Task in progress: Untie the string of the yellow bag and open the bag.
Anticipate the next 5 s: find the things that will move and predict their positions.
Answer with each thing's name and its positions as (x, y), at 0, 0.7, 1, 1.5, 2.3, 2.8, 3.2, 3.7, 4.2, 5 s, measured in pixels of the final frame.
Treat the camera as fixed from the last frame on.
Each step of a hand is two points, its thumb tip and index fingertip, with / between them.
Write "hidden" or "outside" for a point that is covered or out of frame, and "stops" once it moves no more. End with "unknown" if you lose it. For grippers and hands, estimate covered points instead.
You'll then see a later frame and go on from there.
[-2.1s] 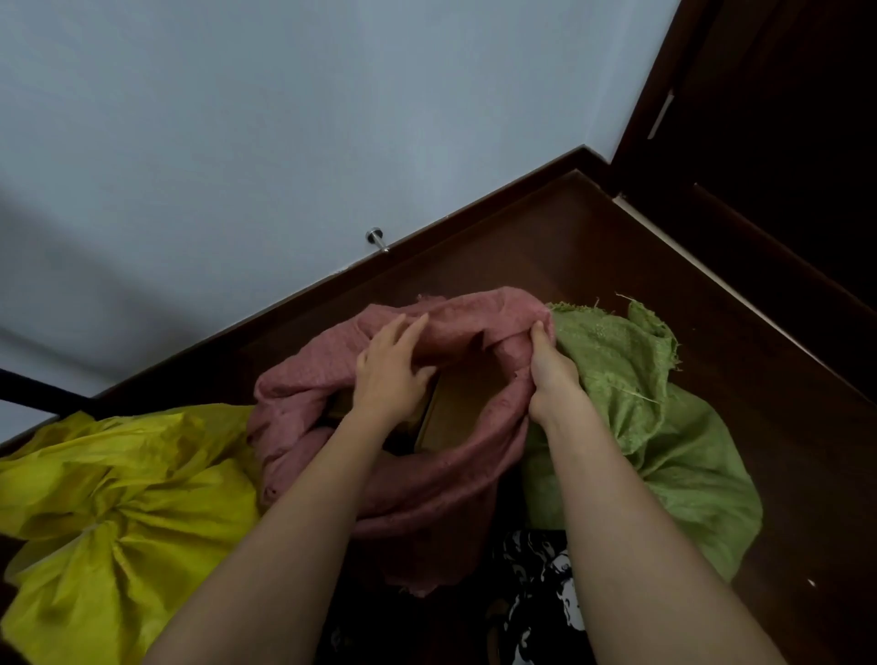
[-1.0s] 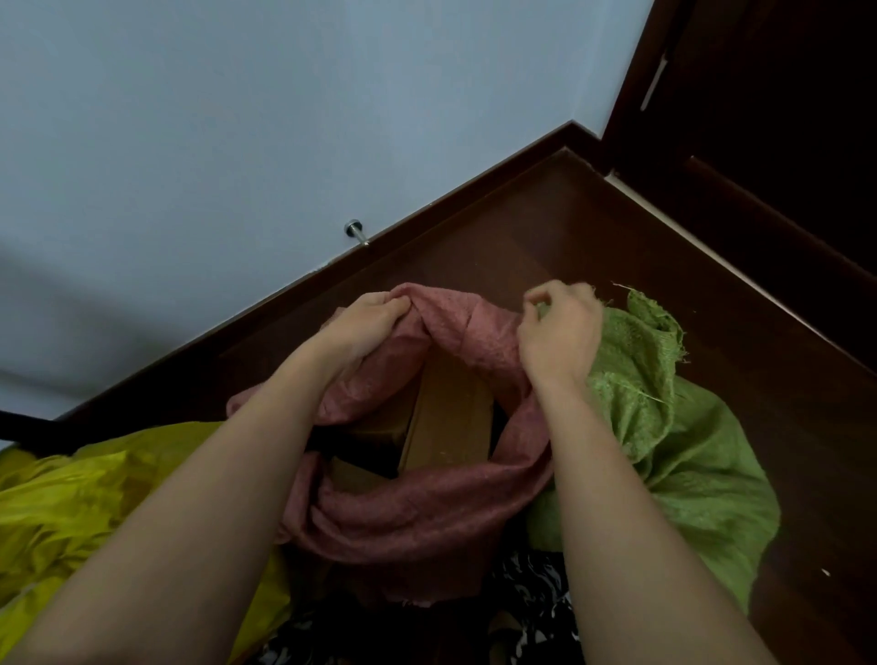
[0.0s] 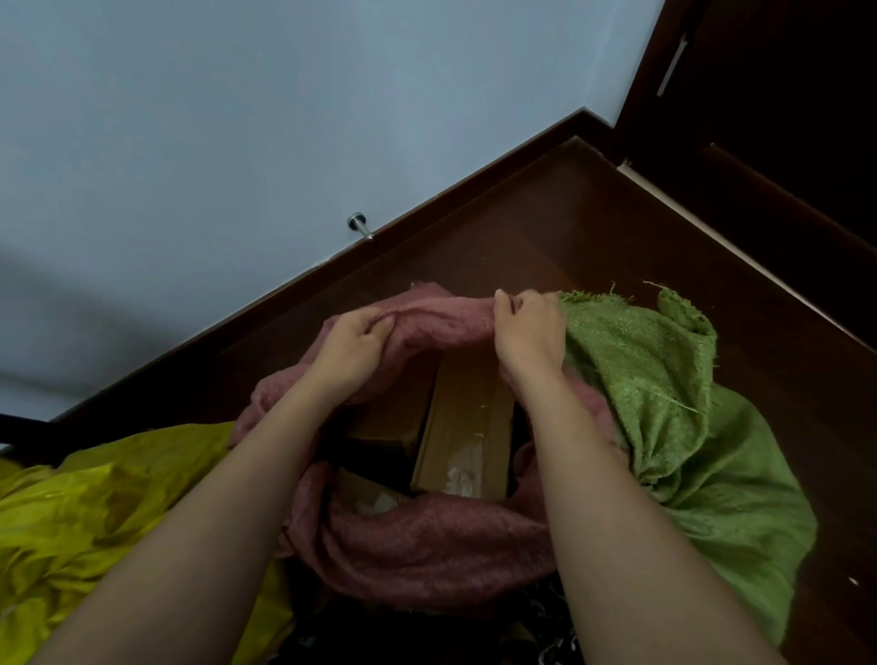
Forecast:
pink woven sack: (432, 542) (431, 539) (430, 541) (427, 551) (434, 549) (421, 551) (431, 544) (422, 538) (425, 536) (460, 502)
left hand: (392, 314)/(409, 330) (383, 359)/(374, 335) (343, 342)/(344, 339) (349, 315)/(362, 318) (294, 359)/(306, 359) (316, 362)/(327, 360) (273, 417)/(262, 410) (289, 389)/(280, 404) (272, 419)/(286, 430) (293, 423)/(305, 453)
right hand: (503, 293)/(502, 312) (448, 295)/(446, 323) (471, 289)/(461, 303) (352, 350)/(354, 294) (414, 285)/(419, 312) (326, 363)/(317, 361) (364, 363)/(372, 374) (353, 319)/(377, 338) (344, 340)/(366, 322) (323, 470)/(297, 442)

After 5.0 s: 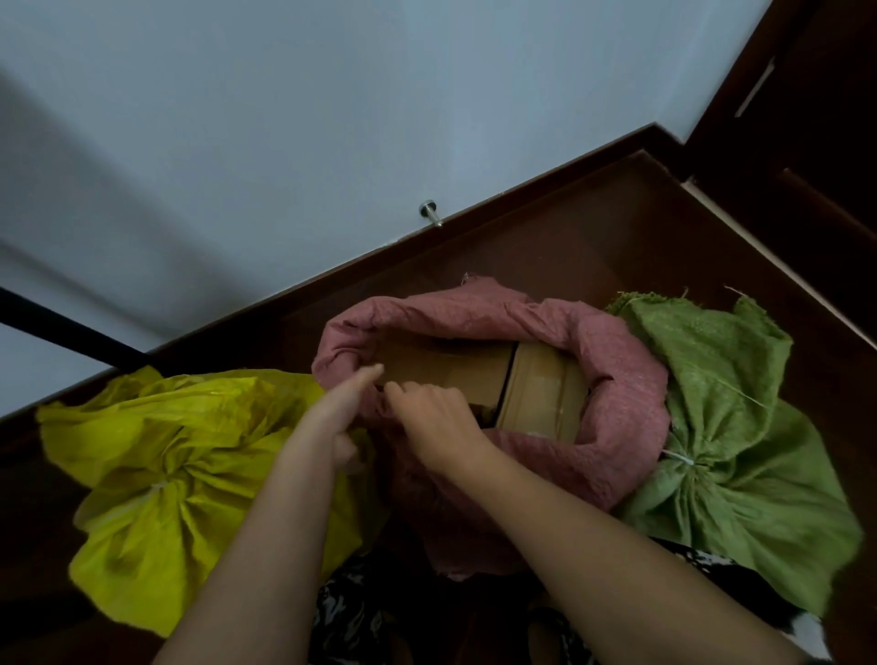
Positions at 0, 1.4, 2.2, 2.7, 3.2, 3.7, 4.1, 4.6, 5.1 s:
pink woven sack: (528, 459) (468, 474) (484, 513) (491, 506) (488, 517) (498, 517) (505, 515) (516, 510) (570, 456)
left hand: (387, 371)/(391, 400) (414, 468)/(410, 447) (380, 484)/(408, 488) (400, 504)/(416, 487) (416, 442)/(402, 475) (391, 511)/(412, 495) (390, 508)/(406, 508) (427, 463)/(382, 451) (545, 531)/(586, 482)
right hand: (408, 416)/(388, 388) (495, 482)/(477, 462) (553, 416)/(616, 438) (606, 438)/(575, 438) (601, 435)/(569, 441) (602, 427)/(574, 434) (577, 382)/(619, 373) (608, 378)/(584, 386) (612, 373)/(581, 383)

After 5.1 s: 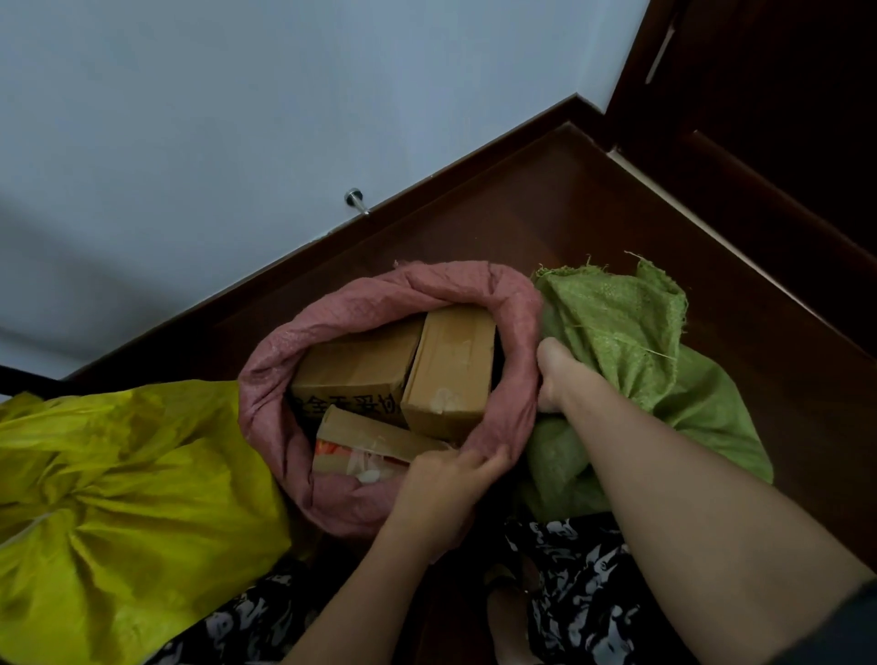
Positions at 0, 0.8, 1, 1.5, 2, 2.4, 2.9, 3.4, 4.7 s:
pink woven sack: (493, 432) (516, 436) (522, 428) (523, 415) (522, 408) (522, 419) (531, 428) (528, 445) (426, 516)
left hand: (471, 509)/(505, 455) (399, 318)/(382, 274) (372, 289)/(373, 288) (372, 276)/(381, 291) (376, 258)/(384, 275) (398, 303)/(390, 283) (347, 273)/(360, 289) (361, 328)/(333, 298) (272, 441)/(276, 445)
right hand: (530, 345)/(502, 359) (513, 305)/(517, 300) (533, 303)/(525, 318) (530, 310)/(523, 305) (484, 268)/(488, 286) (512, 263)/(509, 273) (495, 266)/(492, 254) (470, 251)/(470, 277) (522, 377)/(549, 367)

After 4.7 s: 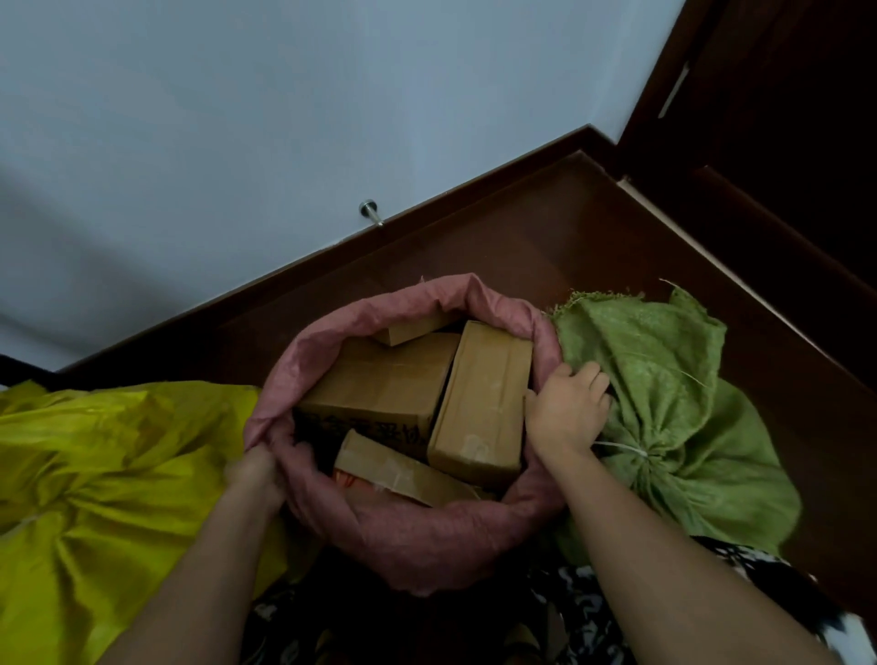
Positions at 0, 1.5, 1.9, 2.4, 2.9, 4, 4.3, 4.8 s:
pink woven sack: (432, 535) (431, 564) (436, 564) (433, 559) (492, 503) stops
yellow woven sack: (103, 514) (103, 514) (103, 514) (103, 514) (103, 514) (151, 538) (148, 538) (143, 530)
short white string: hidden (5, 526) (5, 526) (5, 526) (5, 526) (70, 492) (74, 490) (81, 489)
left hand: (274, 447)/(276, 451) (314, 551)/(314, 572) (337, 533)/(305, 560) (330, 546)/(304, 551) (297, 518)/(238, 511) (50, 515)/(33, 526) (43, 511)/(29, 525) (49, 517)/(41, 524)
right hand: (536, 395)/(564, 386) (516, 453)/(507, 457) (540, 400)/(546, 413) (547, 434)/(567, 421) (411, 521)/(400, 516) (97, 487)/(75, 485) (77, 498)/(60, 495) (72, 510)/(71, 499)

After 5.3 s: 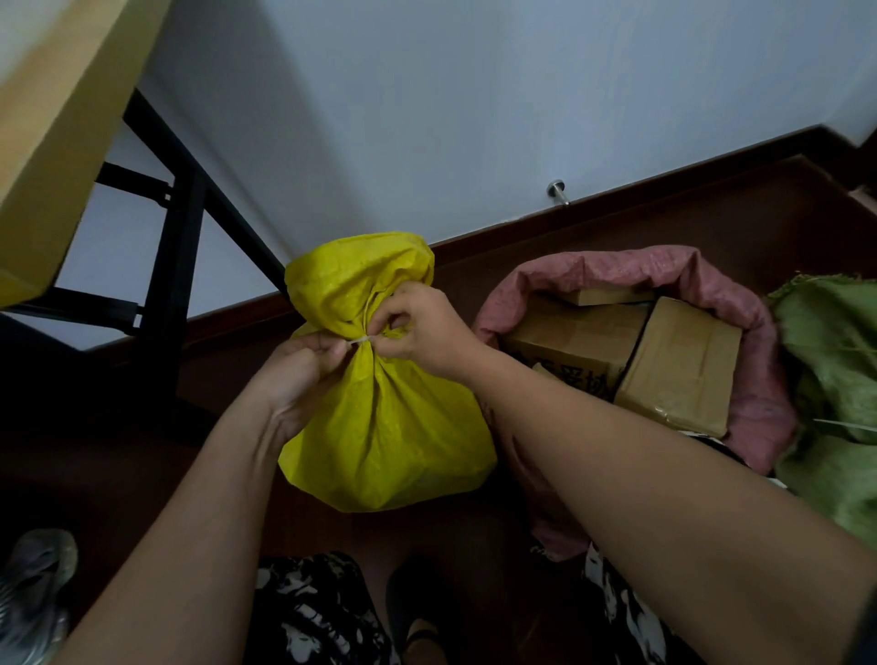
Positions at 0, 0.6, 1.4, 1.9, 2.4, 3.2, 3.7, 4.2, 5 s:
short white string: (359, 340) (371, 338) (371, 338) (369, 340) (371, 335) (375, 328) (372, 326) (373, 321) (369, 317)
left hand: (346, 350)/(356, 352) (368, 341)/(370, 332) (371, 344)/(362, 311) (374, 344)/(368, 334) (370, 338)/(363, 331) (372, 332)/(365, 325) (374, 329)/(366, 320) (368, 326)/(366, 321) (359, 324)/(359, 321)
right hand: (372, 343)/(371, 333) (378, 339)/(378, 331) (378, 339)/(377, 332) (376, 339)/(374, 334) (379, 336)/(380, 330) (377, 326)/(377, 324) (373, 321)/(376, 319) (377, 322)/(382, 323) (385, 318)/(389, 316)

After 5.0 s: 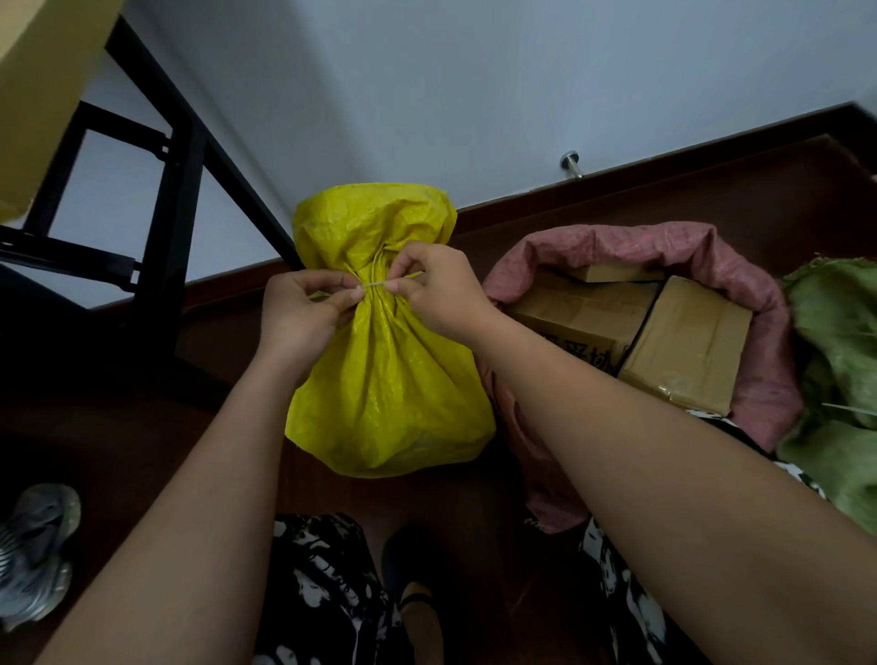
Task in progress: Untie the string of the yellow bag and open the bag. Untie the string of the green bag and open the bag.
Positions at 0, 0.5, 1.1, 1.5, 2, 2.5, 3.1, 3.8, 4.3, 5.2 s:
yellow woven sack: (388, 357) (379, 368) (379, 368) (379, 368) (379, 368) (379, 368) (379, 368) (399, 370) (387, 327) (383, 347)
short white string: (373, 284) (392, 289) (549, 165) hidden hidden hidden hidden hidden hidden hidden
left hand: (362, 290)/(362, 285) (333, 263)/(332, 258) (467, 107)/(470, 92) unknown
right hand: (389, 285)/(393, 283) (454, 296)/(433, 290) (611, 116)/(598, 146) unknown

